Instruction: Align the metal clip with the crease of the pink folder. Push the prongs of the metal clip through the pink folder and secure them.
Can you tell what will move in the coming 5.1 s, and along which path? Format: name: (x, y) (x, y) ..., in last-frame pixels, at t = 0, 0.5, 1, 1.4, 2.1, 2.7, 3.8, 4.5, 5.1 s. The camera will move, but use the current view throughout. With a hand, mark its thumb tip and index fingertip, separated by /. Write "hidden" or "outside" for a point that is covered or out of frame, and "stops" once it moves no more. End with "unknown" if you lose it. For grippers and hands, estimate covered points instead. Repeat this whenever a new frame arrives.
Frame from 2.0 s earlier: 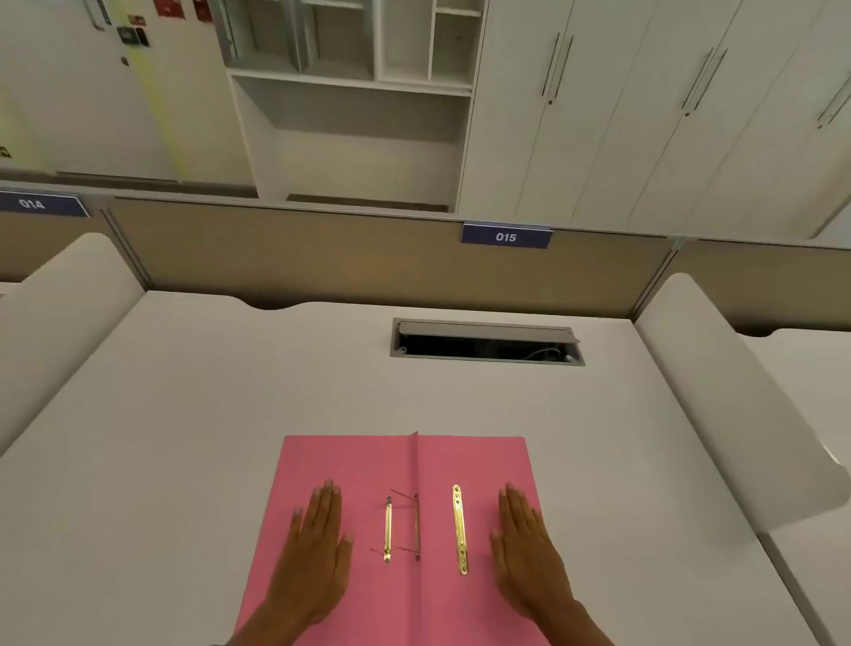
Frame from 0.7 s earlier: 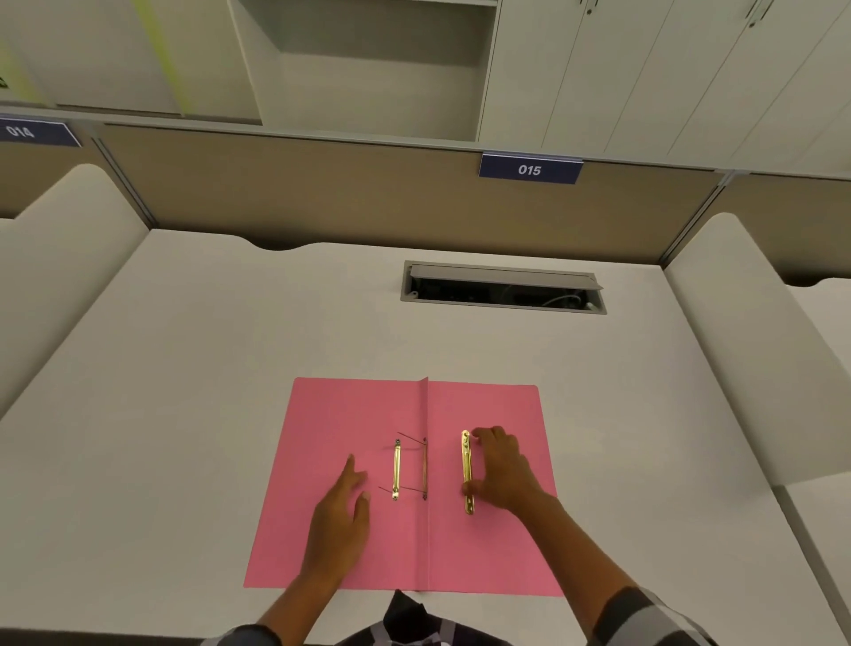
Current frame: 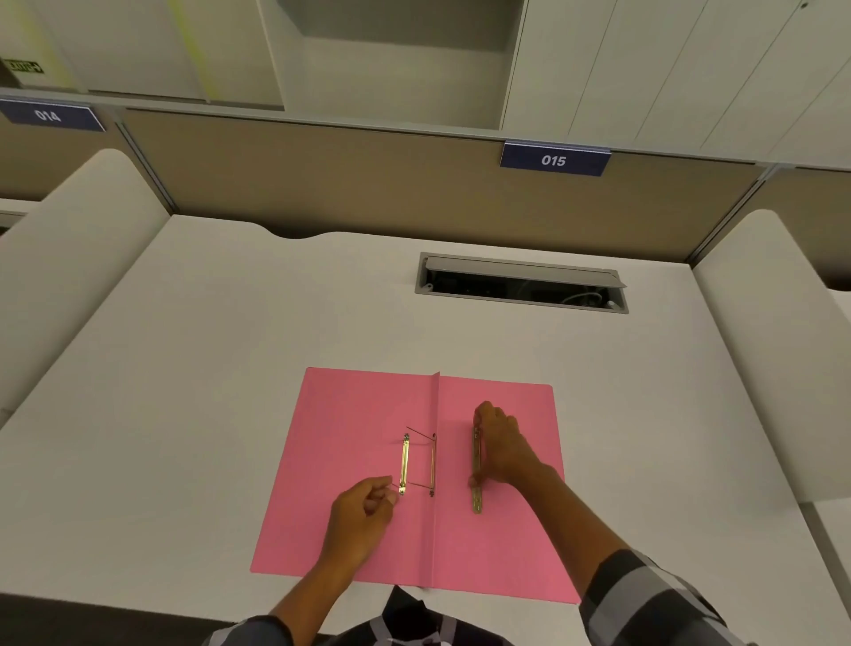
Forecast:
long gold metal clip bar: (477, 465) (456, 464) (430, 458) (427, 459) (423, 461) (422, 461) (425, 459) (432, 464) (434, 466)
left hand: (390, 496)/(393, 478) (417, 492)/(424, 479) (424, 490)/(433, 478) (422, 493)/(431, 482) (406, 447)/(421, 434) (418, 450)/(432, 435) (417, 454)/(432, 435) (404, 484)/(424, 470) (440, 531)/(443, 470)
right hand: (466, 488)/(478, 430) (459, 460)/(464, 421) (433, 449)/(438, 413) (431, 451)/(435, 415) (424, 452)/(428, 418) (432, 455)/(426, 419) (435, 455)/(429, 417) (428, 463)/(431, 422) (431, 462)/(443, 415)

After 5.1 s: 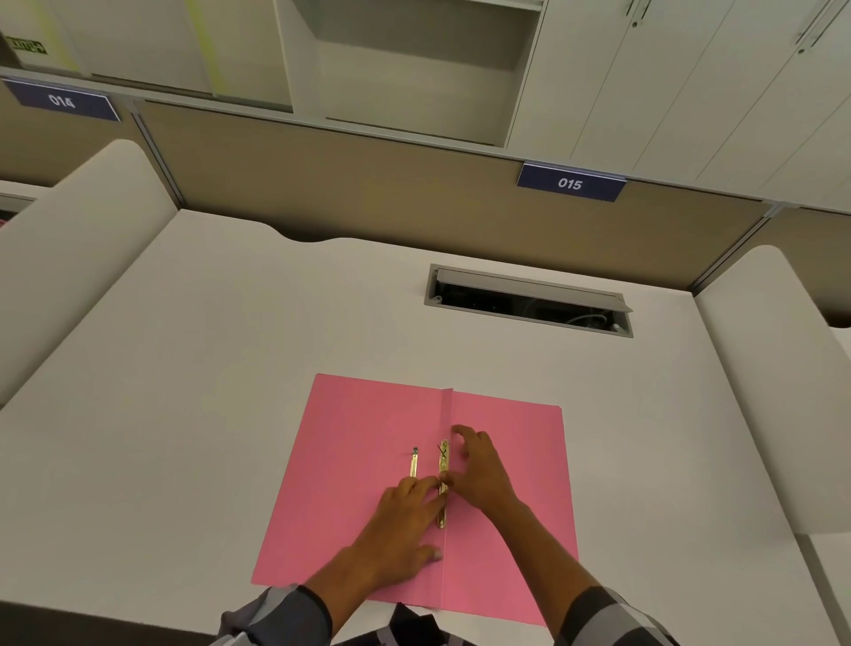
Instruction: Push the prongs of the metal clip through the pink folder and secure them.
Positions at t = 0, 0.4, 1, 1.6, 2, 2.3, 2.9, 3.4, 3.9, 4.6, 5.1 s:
right hand: (437, 478)/(451, 430) (442, 472)/(448, 438) (457, 452)/(453, 449) (452, 445)/(446, 442) (450, 447)/(442, 442) (454, 448)/(450, 443) (450, 443)/(443, 440) (449, 446)/(442, 441) (449, 447)/(441, 441) (448, 445)/(442, 438) (465, 459)/(453, 435)

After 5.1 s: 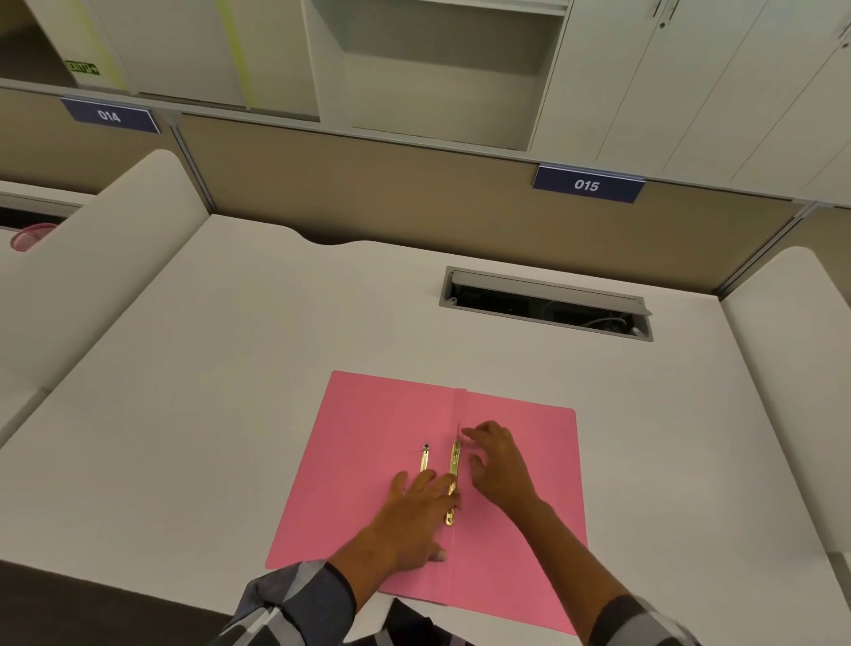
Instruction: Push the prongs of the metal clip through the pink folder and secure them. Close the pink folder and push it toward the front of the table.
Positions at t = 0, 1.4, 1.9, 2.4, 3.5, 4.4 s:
left hand: (444, 552)/(457, 493) (427, 556)/(456, 480) (425, 557)/(455, 481) (424, 556)/(455, 480) (422, 516)/(434, 452) (317, 437)/(318, 456)
right hand: (475, 458)/(464, 434) (446, 524)/(444, 526) (452, 524)/(442, 549) (452, 553)/(446, 562) (437, 562)/(445, 524) (435, 564)/(447, 529)

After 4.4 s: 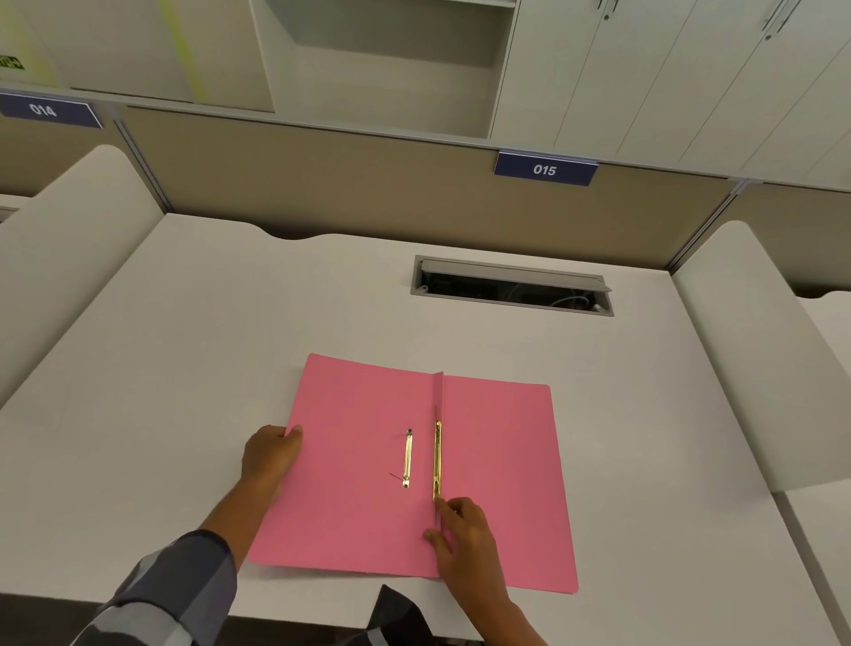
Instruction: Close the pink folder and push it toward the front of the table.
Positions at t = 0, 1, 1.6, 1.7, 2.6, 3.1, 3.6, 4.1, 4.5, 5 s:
pink folder: (423, 473) (477, 464) (511, 470) (513, 473) (505, 476) (501, 474) (459, 413) (367, 339) (337, 312) (332, 297)
left hand: (296, 430)/(298, 449) (452, 413)/(459, 403) (418, 457)/(418, 455) (420, 461)/(420, 460) (436, 471)/(443, 478) (429, 469)/(438, 464) (393, 408)/(388, 402) (304, 339)/(303, 334) (278, 307)/(281, 306) (274, 297)/(285, 295)
right hand: (423, 541)/(432, 507) (480, 413)/(459, 402) (586, 432)/(551, 440) (594, 437)/(561, 443) (571, 479)/(583, 496) (575, 486)/(559, 489) (533, 421)/(516, 426) (431, 355)/(413, 352) (392, 329)/(377, 328) (385, 312)/(372, 317)

